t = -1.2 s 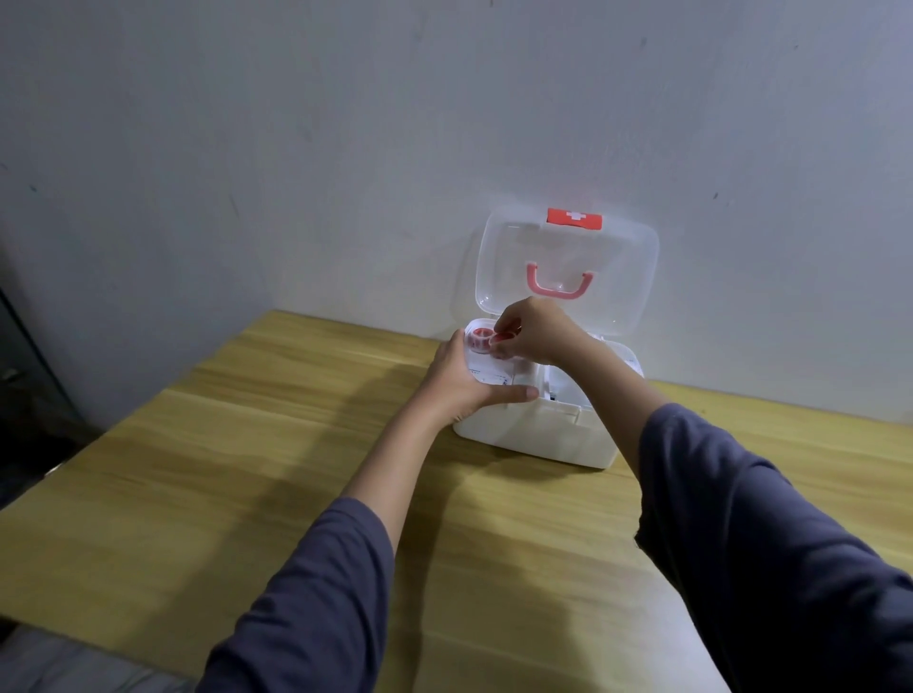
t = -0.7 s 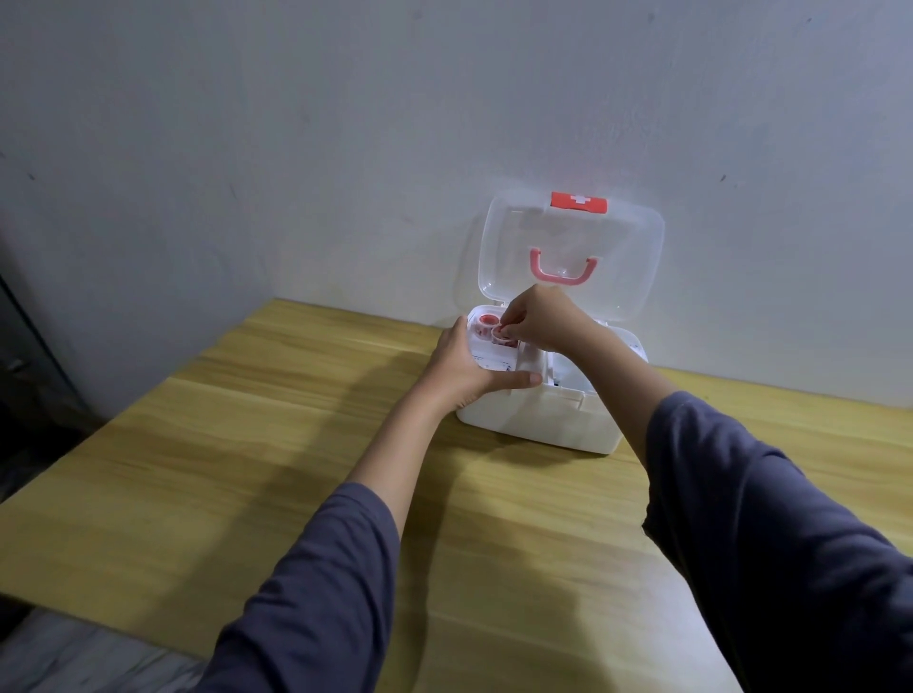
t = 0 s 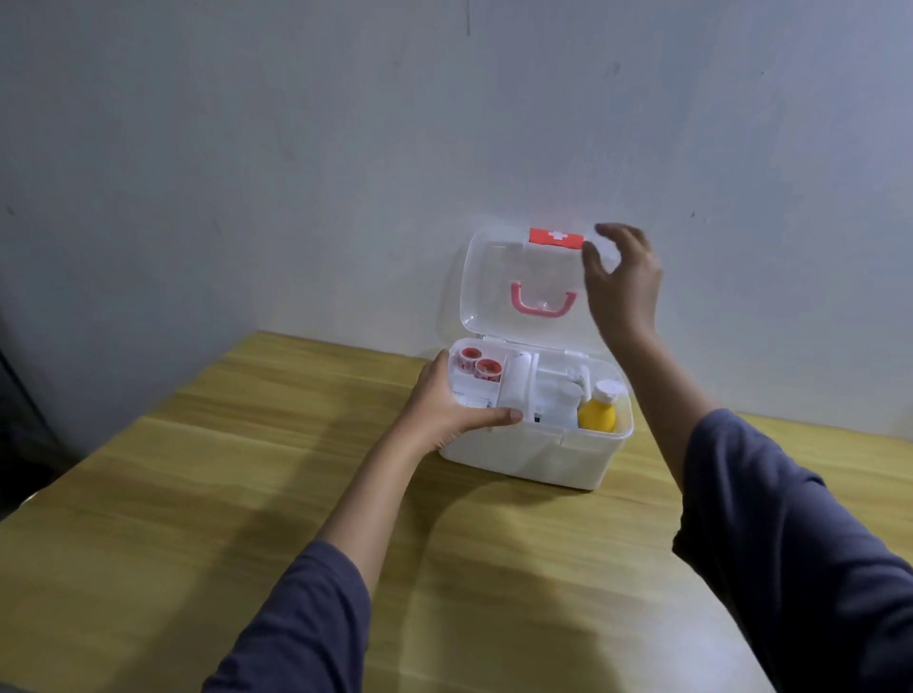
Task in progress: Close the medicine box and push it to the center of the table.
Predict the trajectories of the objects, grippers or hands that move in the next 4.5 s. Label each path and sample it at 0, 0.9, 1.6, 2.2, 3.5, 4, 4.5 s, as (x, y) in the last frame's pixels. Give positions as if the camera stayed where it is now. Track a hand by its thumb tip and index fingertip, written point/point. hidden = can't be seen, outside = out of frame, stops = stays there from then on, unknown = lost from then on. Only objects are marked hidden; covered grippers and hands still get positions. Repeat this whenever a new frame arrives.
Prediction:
white first aid box with clear lid and red latch: (534, 414) (545, 413) (544, 415) (544, 421) (544, 422) (579, 407) (602, 387)
left hand: (520, 419)/(481, 358) (547, 431)/(482, 363) (544, 431)/(480, 362) (523, 439)/(474, 376) (512, 424)/(467, 369) (552, 407)/(495, 349) (569, 380)/(519, 337)
right hand: (591, 244)/(595, 231) (613, 339)/(622, 306) (555, 389)/(581, 322) (561, 468)/(573, 395) (572, 423)/(587, 375) (627, 398)/(675, 363) (648, 378)/(694, 348)

